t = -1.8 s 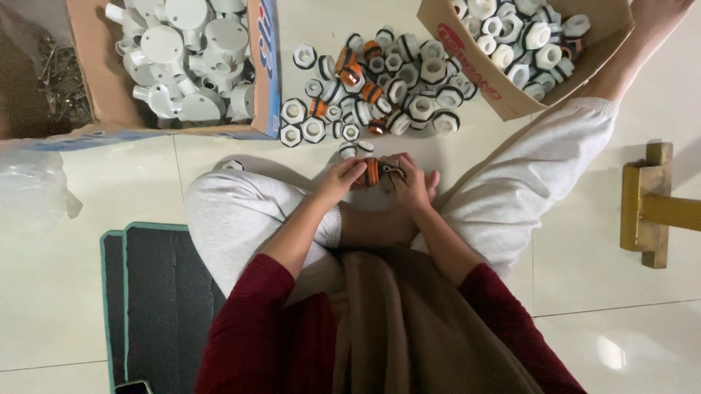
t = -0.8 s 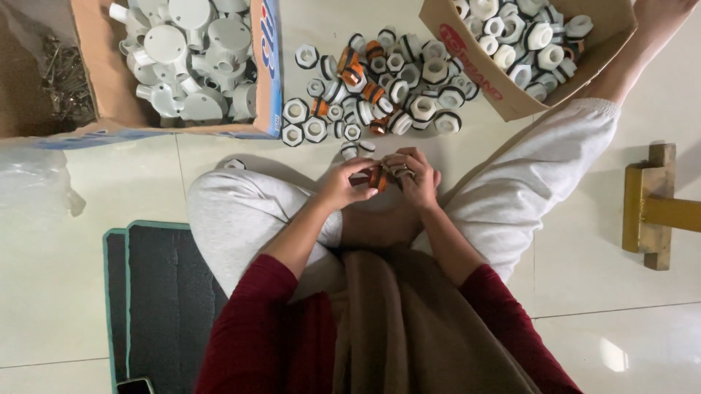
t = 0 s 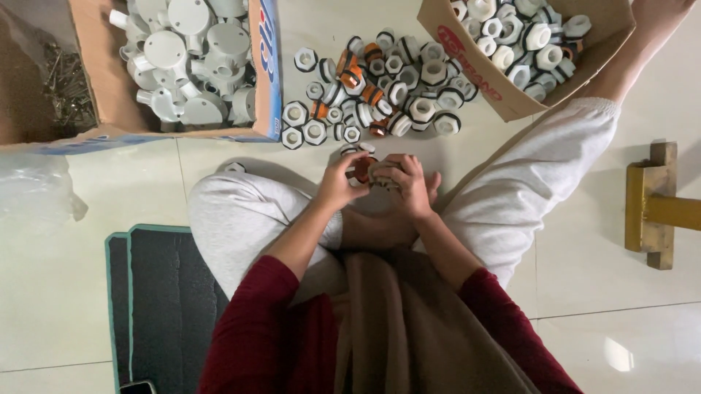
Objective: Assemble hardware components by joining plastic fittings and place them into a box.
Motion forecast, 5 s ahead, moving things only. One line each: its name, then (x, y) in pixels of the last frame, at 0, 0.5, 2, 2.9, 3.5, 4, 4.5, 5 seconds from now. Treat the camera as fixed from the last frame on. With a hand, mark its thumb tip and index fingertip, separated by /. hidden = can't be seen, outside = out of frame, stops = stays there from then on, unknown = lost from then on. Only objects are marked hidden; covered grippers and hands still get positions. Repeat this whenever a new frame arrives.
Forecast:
orange fitting with black gasket: (363, 170) (370, 173) (367, 175) (378, 181) (376, 177) (446, 100) (533, 7) (533, 7)
beige wiping cloth: (383, 176) (396, 174) (389, 180) (402, 189) (401, 160) (440, 152) (444, 145) (404, 169)
left hand: (372, 186)/(368, 152) (374, 193)/(371, 155) (365, 155)/(368, 157) (378, 192)/(388, 172) (375, 178)/(377, 161) (464, 80)/(450, 86) (498, 39)/(466, 9) (350, 186)/(355, 156)
right hand: (389, 175)/(374, 172) (398, 168)/(389, 166) (388, 182)/(379, 170) (391, 180)/(387, 172) (406, 147)/(405, 145) (465, 136)/(451, 146) (468, 128)/(450, 139) (401, 166)/(404, 153)

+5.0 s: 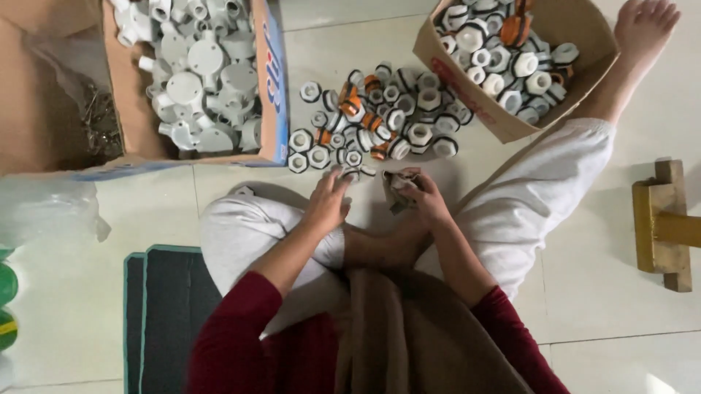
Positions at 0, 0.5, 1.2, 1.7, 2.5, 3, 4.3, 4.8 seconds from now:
beige wiping cloth: (400, 188) (389, 200) (387, 198) (388, 204) (396, 215) (394, 189) (381, 198) (388, 198)
white fitting with black gasket: hidden (348, 184) (370, 192) (371, 201) (372, 207) (359, 186) (359, 192) (364, 197)
left hand: (348, 205)/(352, 176) (352, 189)/(356, 182) (368, 203)/(368, 181) (376, 211)/(369, 193) (369, 215)/(376, 199) (359, 195)/(357, 172) (363, 200)/(362, 178) (368, 207)/(365, 187)
right hand: (396, 186)/(400, 173) (387, 204)/(392, 191) (382, 195)/(383, 183) (381, 197)/(382, 188) (388, 227)/(388, 197) (396, 197)/(387, 177) (381, 200)/(371, 192) (389, 203)/(380, 189)

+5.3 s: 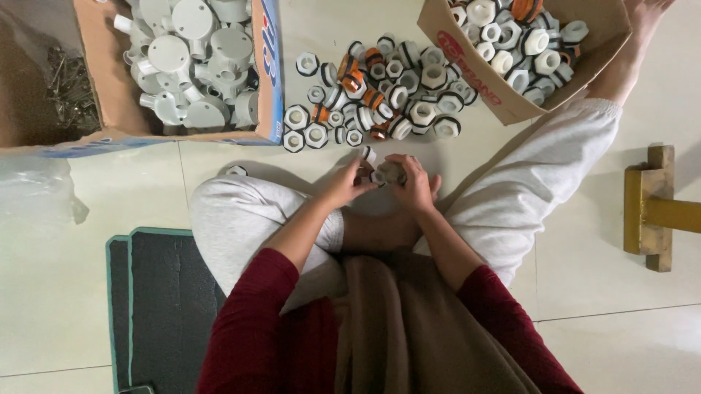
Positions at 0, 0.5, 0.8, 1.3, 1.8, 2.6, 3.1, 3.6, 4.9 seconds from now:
beige wiping cloth: (393, 173) (387, 183) (394, 172) (385, 184) (385, 179) (386, 177) (384, 177) (388, 166) (399, 164)
white fitting with black gasket: (376, 176) (365, 160) (363, 162) (366, 183) (362, 168) (362, 170) (359, 178) (355, 164) hidden
left hand: (376, 186)/(369, 167) (366, 163)/(365, 152) (370, 172)/(367, 151) (371, 176)/(371, 181) (361, 175)/(371, 159) (365, 180)/(367, 159) (365, 171)/(366, 168) (365, 171)/(361, 150) (379, 164)/(380, 139)
right hand: (395, 179)/(389, 157) (391, 188)/(378, 173) (399, 163)/(396, 159) (386, 184)/(385, 178) (385, 169)/(386, 165) (378, 171)/(398, 153) (377, 179)/(377, 168) (391, 148)/(411, 159) (398, 163)/(403, 137)

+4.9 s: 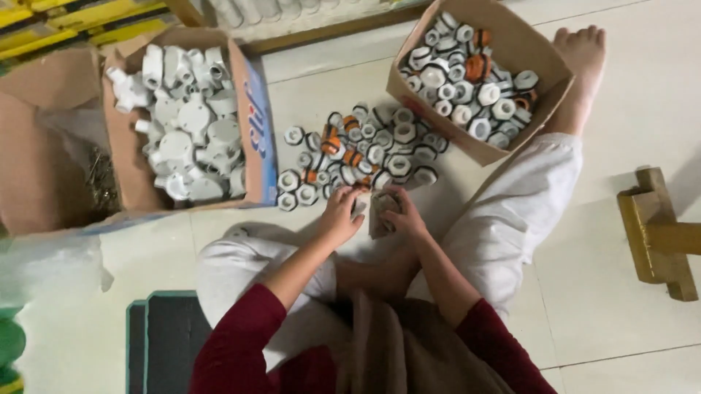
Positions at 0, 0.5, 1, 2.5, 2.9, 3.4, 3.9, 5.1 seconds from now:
beige wiping cloth: (383, 212) (374, 223) (381, 232) (354, 250) (363, 247) (362, 250) (351, 250) (373, 241)
white fitting with black gasket: hidden (342, 206) (338, 222) (332, 244) (327, 249) (317, 233) (320, 236) (318, 243)
left hand: (362, 215)/(361, 191) (346, 219)/(353, 205) (341, 214)/(342, 214) (337, 243)/(337, 239) (339, 251)/(339, 234) (325, 238)/(321, 220) (327, 240)/(326, 221) (329, 244)/(328, 223)
right hand: (381, 211)/(385, 187) (376, 222)/(376, 205) (379, 238)/(381, 218) (342, 251)/(347, 230) (354, 245)/(356, 237) (362, 236)/(367, 240) (344, 242)/(343, 236) (372, 228)/(377, 221)

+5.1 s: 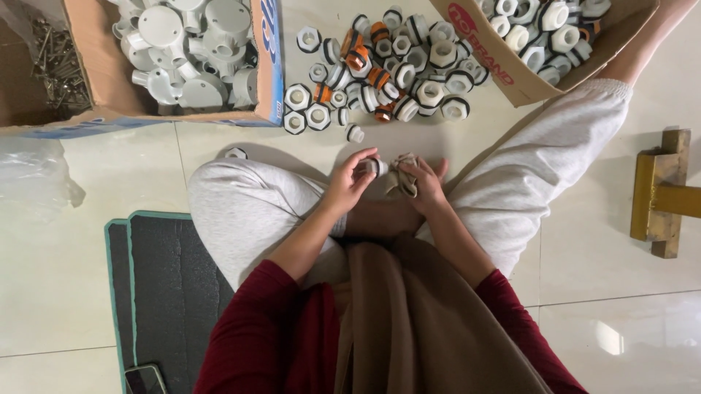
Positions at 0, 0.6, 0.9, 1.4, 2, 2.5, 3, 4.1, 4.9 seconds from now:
beige wiping cloth: (404, 175) (396, 175) (394, 176) (393, 181) (404, 176) (394, 177) (381, 181) (387, 172) (401, 159)
white fitting with black gasket: (376, 167) (361, 167) (374, 177) (376, 176) (373, 169) (374, 175) (384, 117) hidden hidden
left hand: (375, 172)/(376, 149) (377, 170)/(371, 154) (375, 186)/(373, 146) (374, 163)/(367, 179) (378, 179)/(376, 156) (381, 185)/(379, 163) (387, 108)/(385, 114) (354, 148)/(367, 129) (371, 172)/(362, 151)
right hand: (407, 162)/(410, 155) (391, 168)/(393, 156) (388, 179)/(394, 160) (389, 187)/(389, 175) (405, 161)/(409, 164) (393, 173)/(391, 161) (364, 185)/(378, 161) (385, 171)/(386, 150) (395, 169)/(397, 149)

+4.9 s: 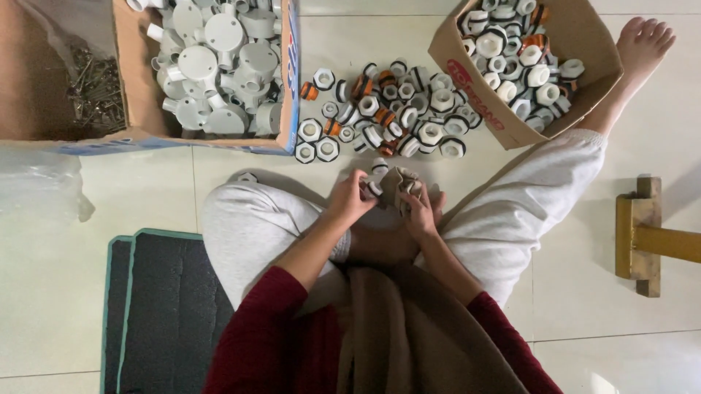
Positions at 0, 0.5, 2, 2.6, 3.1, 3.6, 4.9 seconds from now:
beige wiping cloth: (400, 188) (397, 201) (392, 205) (391, 202) (392, 199) (391, 203) (398, 198)
white fitting with black gasket: (371, 189) (382, 199) (376, 193) (378, 187) (373, 185) (373, 178) (375, 187)
left hand: (372, 199)/(364, 179) (382, 202)/(383, 189) (389, 197)/(388, 180) (387, 192)/(381, 180) (381, 196)/(376, 177) (373, 185)/(373, 167) (376, 197)/(378, 180)
right hand: (395, 197)/(397, 179) (394, 191)/(392, 196) (391, 192)/(390, 193) (397, 187)/(394, 193) (387, 192)/(389, 179) (386, 195)/(387, 187) (393, 195)/(392, 184)

